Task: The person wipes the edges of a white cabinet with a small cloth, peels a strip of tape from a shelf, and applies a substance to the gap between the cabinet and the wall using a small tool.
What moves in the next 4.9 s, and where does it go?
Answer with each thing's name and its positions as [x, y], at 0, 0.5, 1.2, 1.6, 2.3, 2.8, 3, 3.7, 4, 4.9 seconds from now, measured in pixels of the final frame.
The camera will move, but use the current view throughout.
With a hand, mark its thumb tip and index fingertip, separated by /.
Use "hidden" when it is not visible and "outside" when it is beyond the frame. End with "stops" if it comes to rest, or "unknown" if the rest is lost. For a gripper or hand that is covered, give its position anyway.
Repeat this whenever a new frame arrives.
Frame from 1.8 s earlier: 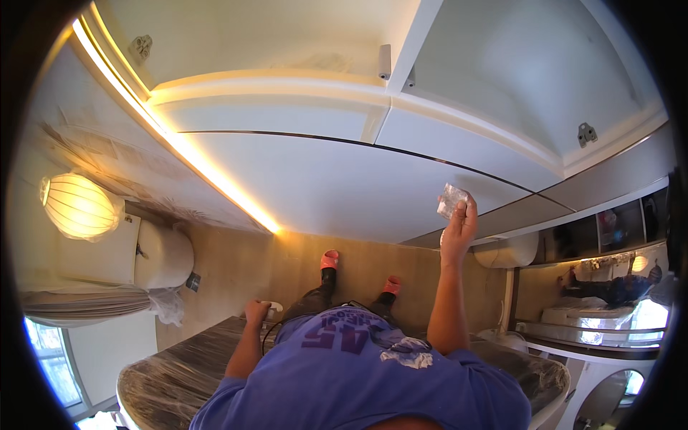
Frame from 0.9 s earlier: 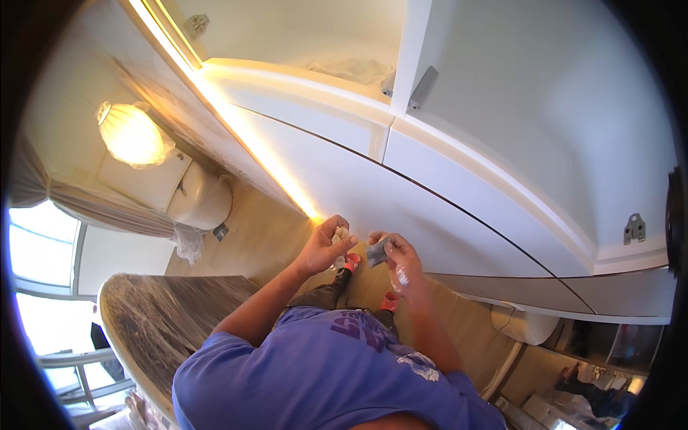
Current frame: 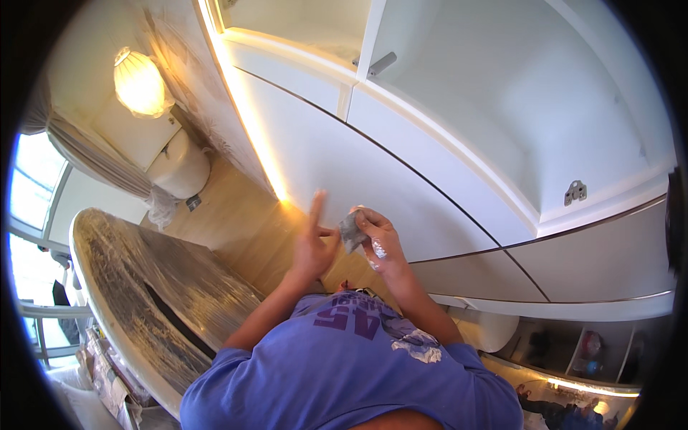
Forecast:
small gray folded sanding cloth: [353, 231] [361, 216] [365, 252] [385, 220] [356, 134] [377, 125] [377, 121] [375, 111] [378, 104] [371, 123]
crumpled wad of masking tape: hidden hidden [358, 238] [374, 218] [376, 228] [377, 234] [373, 227] hidden hidden [371, 229]
left hand: [332, 221]/[327, 196] [359, 214]/[354, 185] [421, 117]/[414, 112] [384, 205]/[358, 176] [355, 132]/[346, 121] [393, 133]/[366, 114] [389, 130]/[362, 111] [384, 123]/[359, 101] [390, 115]/[363, 91] [381, 130]/[358, 114]
right hand: [360, 217]/[352, 214] [371, 210]/[362, 208] [365, 235]/[359, 239] [388, 203]/[375, 209] [381, 219]/[375, 223] [385, 227]/[376, 230] stops

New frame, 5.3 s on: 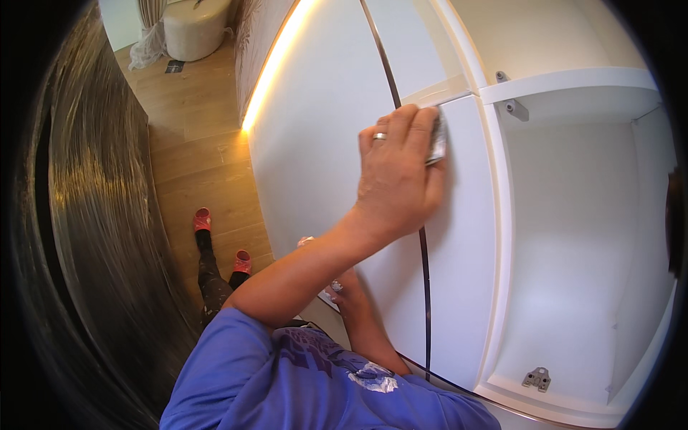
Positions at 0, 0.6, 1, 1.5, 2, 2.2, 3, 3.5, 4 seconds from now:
small gray folded sanding cloth: [434, 137] [417, 145] [434, 176] [430, 138] [434, 128] [426, 139] [453, 151] [234, 184] [194, 264]
crumpled wad of masking tape: [305, 241] [304, 241] [305, 255] [309, 249] [306, 243] [307, 242] [302, 247] stops
left hand: [435, 153]/[431, 113] [410, 165]/[420, 127] [416, 207]/[434, 158] [423, 174]/[433, 135] [435, 157]/[439, 118] [425, 160]/[425, 124] [435, 167]/[458, 119] [231, 200]/[234, 176] [189, 261]/[193, 257]
right hand: [322, 255]/[307, 244] [320, 255]/[306, 241] [311, 254]/[301, 245] [319, 261]/[306, 246] [323, 256]/[306, 241] [321, 254]/[309, 241] [321, 248]/[311, 236] [296, 246]/[287, 246] [294, 254]/[288, 251]

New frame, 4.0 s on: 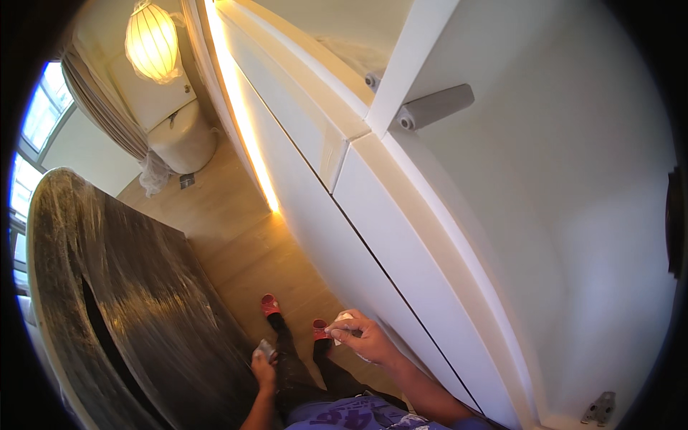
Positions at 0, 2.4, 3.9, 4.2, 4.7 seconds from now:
small gray folded sanding cloth: [265, 352] [258, 317] [231, 212] [230, 251] [230, 282]
crumpled wad of masking tape: [341, 326] hidden [219, 190] [211, 210] [193, 265]
left hand: [259, 350]/[263, 345] [301, 91]/[307, 53] [236, 179]/[244, 195] [221, 236]/[227, 234] [208, 271]/[202, 253]
right hand: [332, 332]/[328, 330] [267, 317]/[272, 319] [221, 224]/[232, 222] [225, 257]/[241, 256] [483, 371]/[516, 383]

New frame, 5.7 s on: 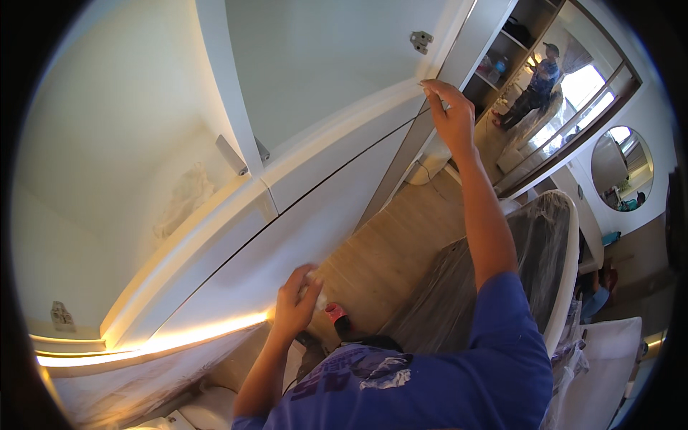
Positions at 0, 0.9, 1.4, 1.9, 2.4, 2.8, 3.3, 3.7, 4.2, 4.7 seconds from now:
small gray folded sanding cloth: [315, 290] [285, 324] [287, 327] [289, 326] [288, 315] [253, 372] stops
crumpled wad of masking tape: [314, 298] hidden hidden hidden hidden hidden outside outside outside outside
left hand: [319, 281]/[314, 269] [290, 318]/[287, 316] [291, 320]/[288, 317] [288, 320]/[291, 320] [274, 319]/[278, 327] [262, 394]/[262, 400] outside outside outside outside
right hand: [429, 95]/[422, 85] [417, 100]/[410, 93] [410, 103]/[400, 95] [440, 125]/[442, 117] [333, 279]/[331, 279] [362, 308]/[364, 310] [276, 330]/[276, 328] [265, 366]/[267, 364] [278, 388]/[281, 386] [268, 387]/[270, 384]

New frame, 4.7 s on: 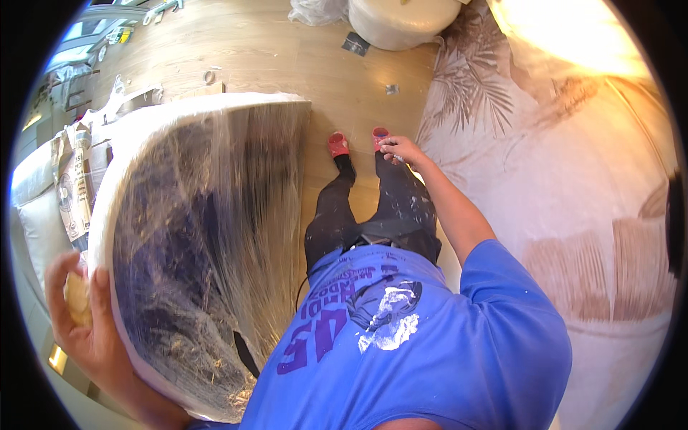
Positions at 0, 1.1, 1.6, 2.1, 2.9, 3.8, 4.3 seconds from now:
small gray folded sanding cloth: [392, 89] [392, 89] [402, 92] [412, 96] [422, 168] outside outside
right hand: [381, 147]/[379, 145] [390, 87]/[392, 83] [391, 99]/[392, 94] [409, 88]/[409, 89] [410, 163]/[408, 162] [437, 427]/[440, 427] [441, 425]/[449, 427]

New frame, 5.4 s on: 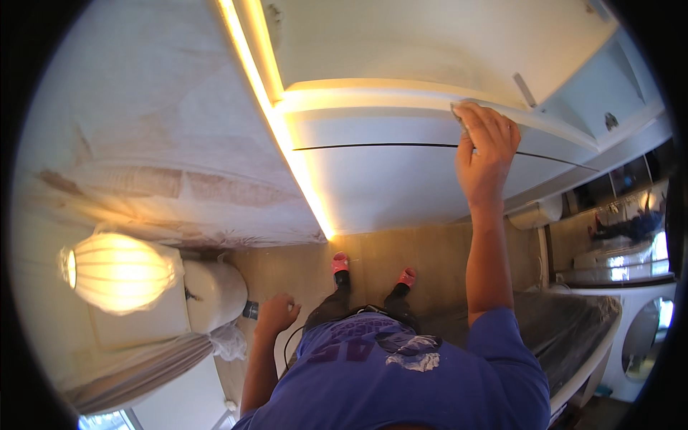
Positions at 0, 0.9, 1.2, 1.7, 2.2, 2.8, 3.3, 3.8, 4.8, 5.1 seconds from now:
small gray folded sanding cloth: [460, 116] [293, 114] [452, 110] [523, 134] [500, 125] [500, 127] [479, 125] [457, 123] [328, 121] [307, 123]
left hand: [299, 307]/[292, 306] [293, 307]/[286, 306] [283, 315]/[275, 314] [270, 317]/[262, 315] [269, 325]/[261, 324] [269, 325]/[262, 322] [274, 326]/[267, 324] [282, 325]/[274, 324] [291, 323]/[284, 325] [289, 327]/[282, 327]
right hand: [472, 127]/[462, 110] [313, 121]/[302, 121] [464, 128]/[453, 113] [515, 139]/[529, 130] [487, 128]/[509, 121] [479, 129]/[502, 119] [455, 128]/[480, 115] [435, 131]/[453, 111] [330, 139]/[313, 113] [319, 139]/[297, 116]

